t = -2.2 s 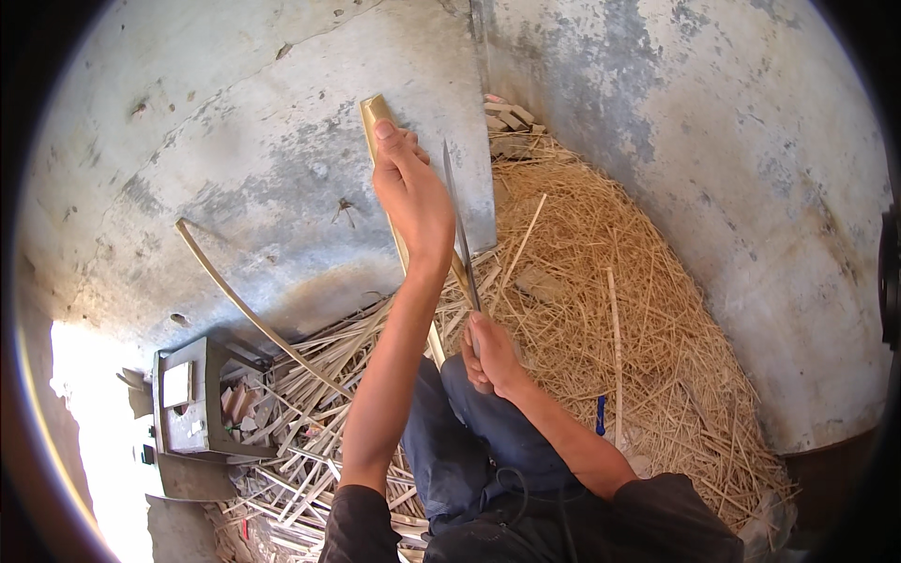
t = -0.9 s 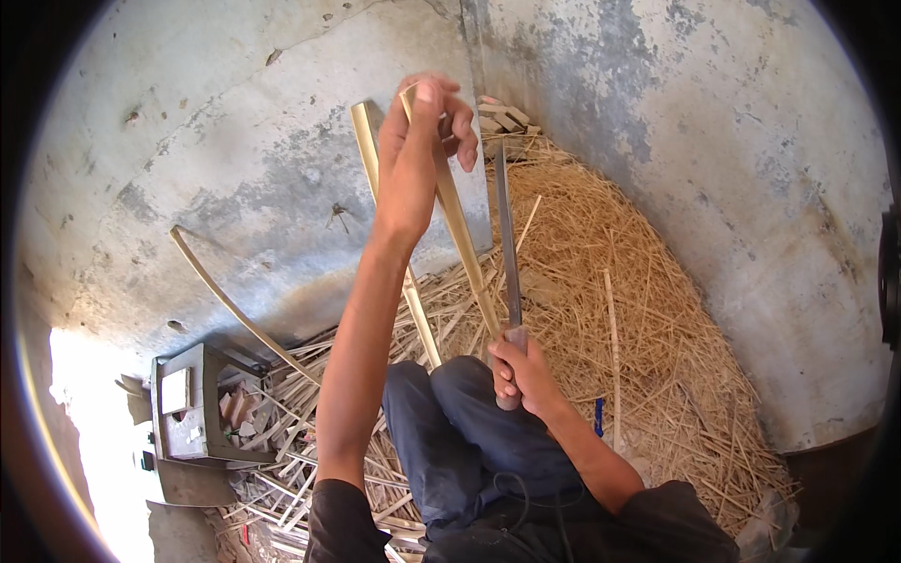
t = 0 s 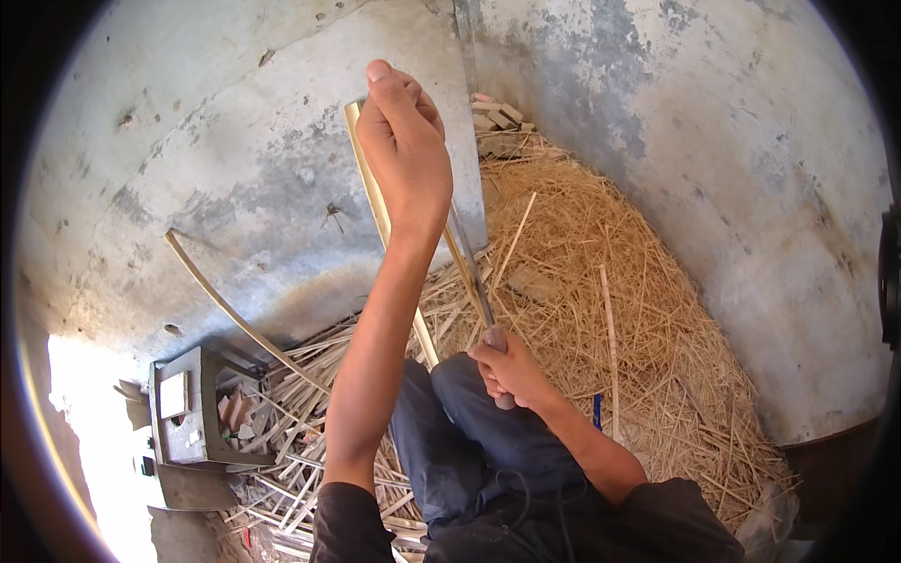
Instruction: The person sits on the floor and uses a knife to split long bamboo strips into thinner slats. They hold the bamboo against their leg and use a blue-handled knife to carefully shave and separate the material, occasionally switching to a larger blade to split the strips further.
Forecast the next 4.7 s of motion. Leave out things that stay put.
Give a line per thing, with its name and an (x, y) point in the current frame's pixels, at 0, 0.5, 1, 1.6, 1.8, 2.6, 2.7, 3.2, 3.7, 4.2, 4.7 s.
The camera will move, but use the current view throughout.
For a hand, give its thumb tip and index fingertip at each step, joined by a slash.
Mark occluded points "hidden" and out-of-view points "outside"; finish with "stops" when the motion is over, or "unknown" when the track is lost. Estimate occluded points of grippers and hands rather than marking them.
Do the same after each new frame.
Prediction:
long-bladed knife: (480, 293) (478, 292) (490, 319) (485, 312) (482, 298) (500, 318) (503, 302) (490, 313) (490, 289) (482, 317) (485, 322)
left hand: (378, 63)/(424, 116) (377, 63)/(418, 115) (366, 68)/(407, 119) (364, 71)/(390, 126) (372, 66)/(387, 125) (381, 62)/(394, 114) (384, 62)/(394, 112) (396, 67)/(414, 101) (363, 69)/(397, 108) (356, 78)/(390, 127) (369, 73)/(397, 115)
right hand: (471, 348)/(485, 358) (473, 351)/(484, 355) (488, 374)/(497, 375) (485, 371)/(496, 371) (482, 364)/(495, 366) (504, 350)/(512, 364) (513, 334)/(513, 360) (501, 336)/(495, 367) (487, 345)/(496, 363) (481, 367)/(492, 374) (490, 370)/(497, 374)

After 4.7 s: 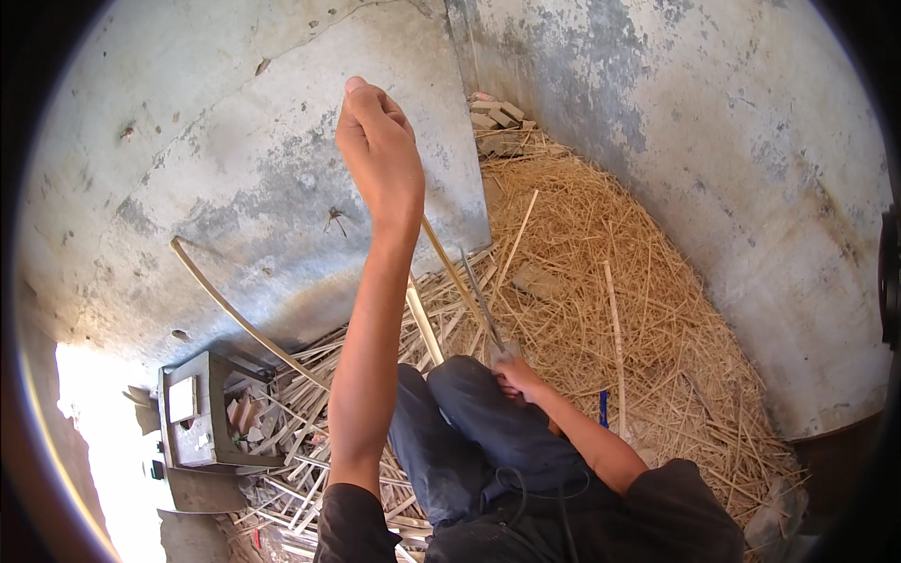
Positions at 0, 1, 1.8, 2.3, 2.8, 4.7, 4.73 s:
wide split bamboo strip: (443, 256) (478, 241) (480, 242) (485, 242) (479, 242) (505, 238) (504, 238)
long-bladed knife: (489, 321) (540, 284) (509, 287) (514, 288) (522, 306) (525, 285) (528, 291)
left hand: (353, 82)/(383, 122) (440, 68)/(461, 78) (432, 64)/(460, 84) (435, 64)/(463, 85) (427, 65)/(451, 80) (472, 100)/(484, 119) (467, 100)/(479, 119)
right hand: (494, 369)/(501, 373) (557, 324)/(530, 346) (525, 318)/(510, 347) (534, 310)/(516, 346) (537, 329)/(522, 362) (541, 304)/(526, 336) (540, 307)/(526, 339)

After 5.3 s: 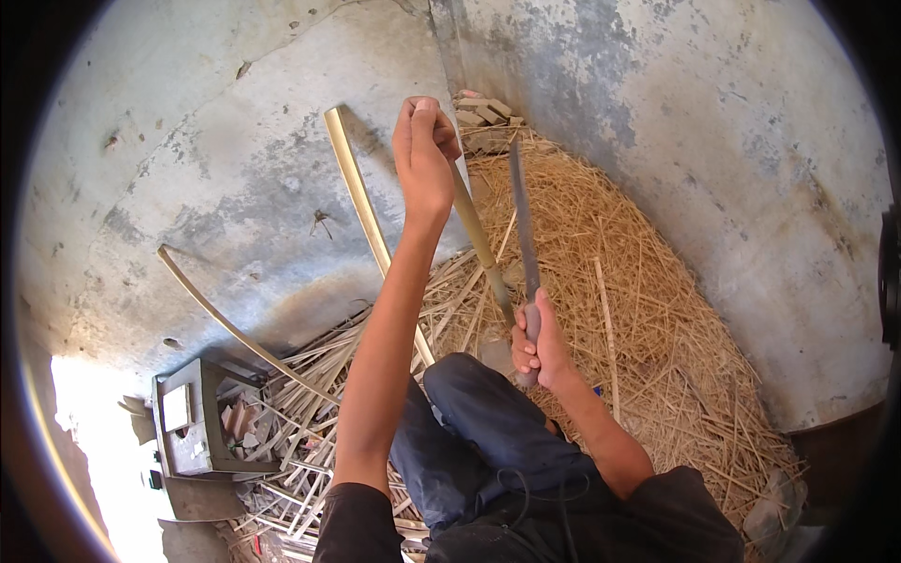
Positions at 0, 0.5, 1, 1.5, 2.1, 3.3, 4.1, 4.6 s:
long-bladed knife: (529, 263) (524, 270) (514, 265) (508, 282) (516, 328) (563, 269) (512, 282) (516, 310)
left hand: (426, 102)/(441, 118) (430, 102)/(446, 119) (426, 106)/(436, 125) (434, 106)/(443, 128) (425, 111)/(433, 134) (443, 104)/(453, 125) (447, 103)/(458, 124) (421, 106)/(434, 125)
right hand: (546, 289)/(524, 322) (538, 298)/(517, 331) (533, 291)/(516, 328) (523, 305)/(512, 338) (524, 342)/(522, 366) (572, 304)/(554, 330) (532, 302)/(518, 337) (526, 315)/(515, 346)

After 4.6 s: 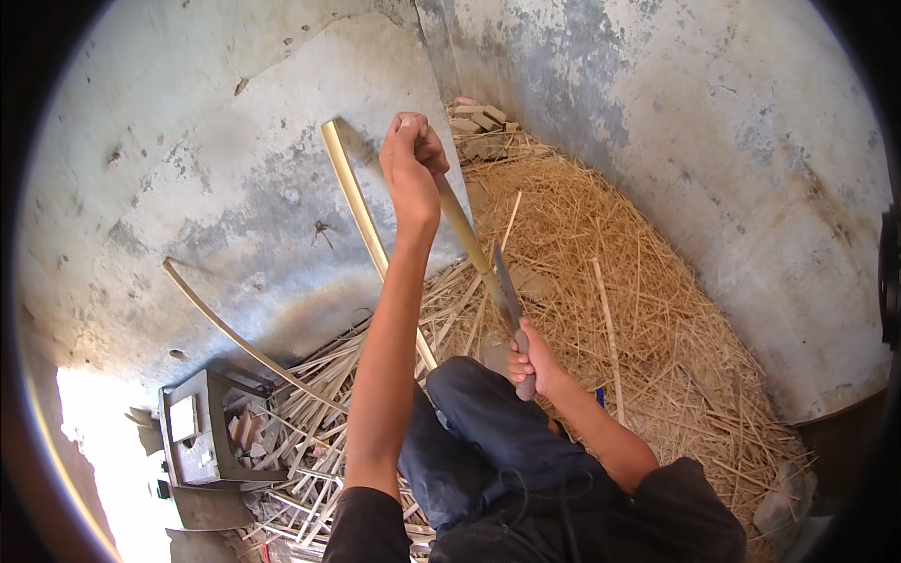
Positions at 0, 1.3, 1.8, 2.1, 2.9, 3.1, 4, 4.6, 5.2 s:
long-bladed knife: (514, 312) (524, 276) (532, 273) (509, 311) (547, 272) (522, 299) (538, 306) (544, 251) (522, 258)
left hand: (410, 118)/(424, 135) (393, 120)/(406, 138) (387, 128)/(402, 140) (403, 124)/(420, 143) (428, 113)/(442, 131) (430, 114)/(445, 129) (438, 119)/(441, 147) (457, 116)/(458, 138) (462, 114)/(452, 145)
right hand: (524, 317)/(514, 348) (539, 304)/(522, 336) (548, 293)/(531, 331) (526, 326)/(518, 359) (563, 307)/(538, 343) (534, 321)/(520, 353) (544, 331)/(530, 361) (549, 304)/(530, 341) (532, 308)/(519, 343)

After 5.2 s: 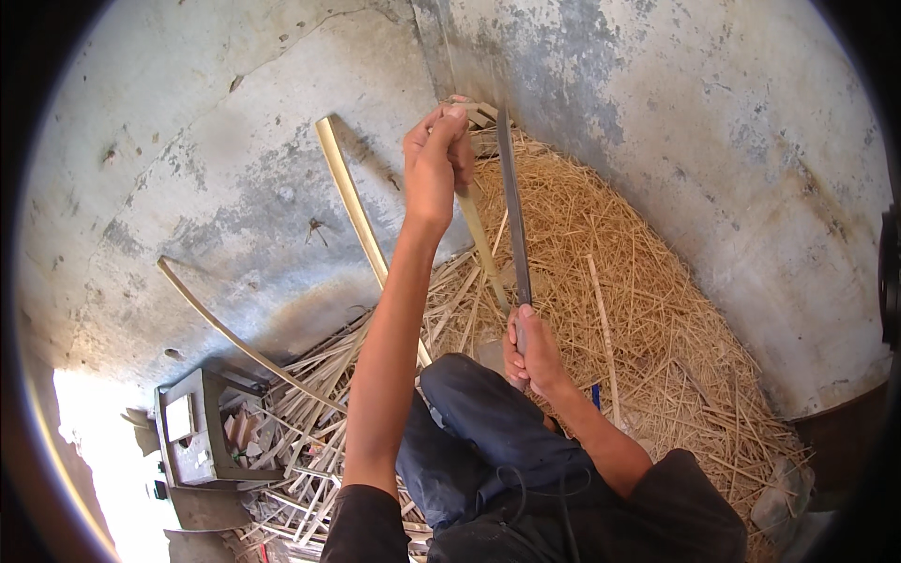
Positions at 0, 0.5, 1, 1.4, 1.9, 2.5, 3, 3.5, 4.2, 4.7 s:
long-bladed knife: (518, 253) (537, 265) (538, 282) (539, 267) (527, 290) (554, 245) (552, 227) (503, 299) (542, 231) (499, 291)
left hand: (459, 109)/(449, 141) (452, 114)/(449, 132) (464, 126)/(464, 147) (458, 115)/(451, 139) (437, 119)/(430, 145) (446, 138)/(432, 159) (462, 139)/(446, 160) (451, 128)/(440, 152) (449, 133)/(440, 159) (431, 131)/(421, 158)
right hand: (528, 304)/(515, 338) (547, 309)/(534, 341) (548, 316)/(531, 352) (548, 312)/(528, 345) (537, 314)/(521, 346) (556, 300)/(532, 335) (553, 285)/(529, 321) (513, 323)/(515, 350) (539, 296)/(521, 333) (521, 320)/(519, 352)

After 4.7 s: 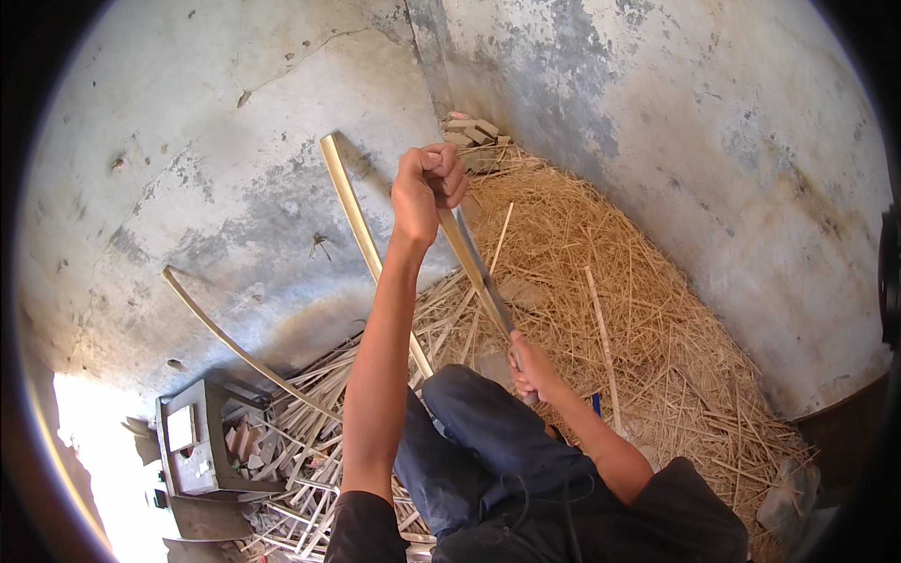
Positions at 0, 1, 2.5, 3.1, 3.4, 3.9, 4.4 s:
long-bladed knife: (498, 303) (504, 316) (509, 309) (497, 310) (503, 327) (496, 298) (506, 338)
left hand: (433, 149)/(424, 175) (447, 158)/(432, 180) (452, 153)/(439, 175) (441, 154)/(426, 177) (420, 149)/(407, 172) (445, 140)/(446, 170) (422, 145)/(423, 173)
right hand: (521, 330)/(519, 362) (513, 333)/(518, 359) (524, 327)/(523, 357) (496, 359)/(503, 365) (499, 365)/(510, 366) (484, 343)/(498, 344) (505, 373)/(513, 372)

